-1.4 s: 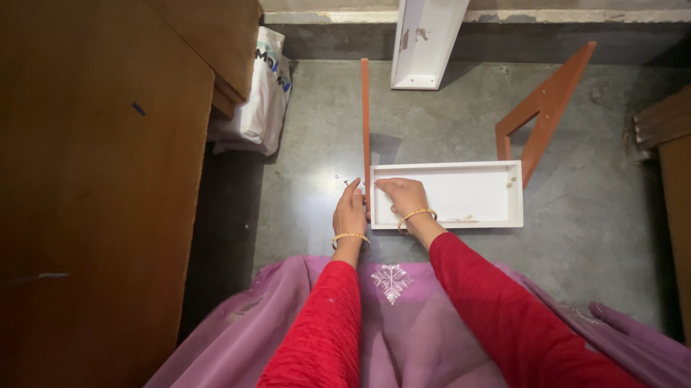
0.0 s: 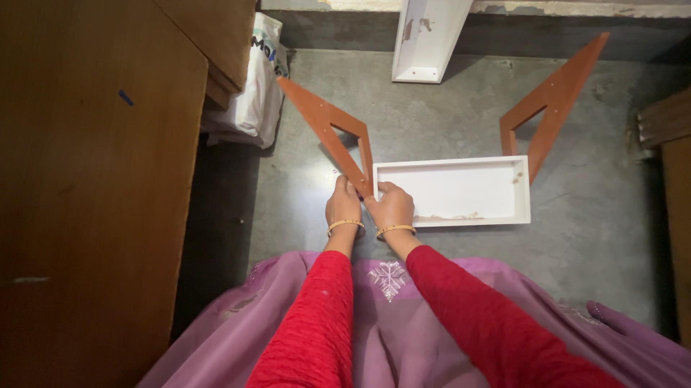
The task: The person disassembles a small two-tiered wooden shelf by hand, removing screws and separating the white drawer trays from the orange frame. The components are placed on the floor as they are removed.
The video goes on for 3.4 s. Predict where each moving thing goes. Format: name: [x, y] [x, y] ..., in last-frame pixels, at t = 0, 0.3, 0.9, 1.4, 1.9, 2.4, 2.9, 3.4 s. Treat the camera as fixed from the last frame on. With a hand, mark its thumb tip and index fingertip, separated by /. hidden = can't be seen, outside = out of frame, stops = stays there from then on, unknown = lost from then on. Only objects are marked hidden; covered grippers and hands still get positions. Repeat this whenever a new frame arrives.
orange triangular wooden frame: [333, 131] [395, 125] [404, 144] [392, 135] [365, 130] [341, 115] [339, 112] [346, 104]
left hand: [349, 181]/[353, 181] [361, 176]/[359, 177] [351, 166]/[355, 170] [325, 196]/[331, 198] [293, 169]/[318, 174] [282, 151]/[287, 147] [288, 153]/[296, 155] [317, 212]/[306, 208]
right hand: [366, 193]/[378, 183] [366, 198]/[374, 189] [385, 179]/[383, 188] [385, 155]/[389, 166] [359, 150]/[362, 160] [327, 135]/[333, 146] [325, 144]/[325, 151] [345, 175]/[345, 176]

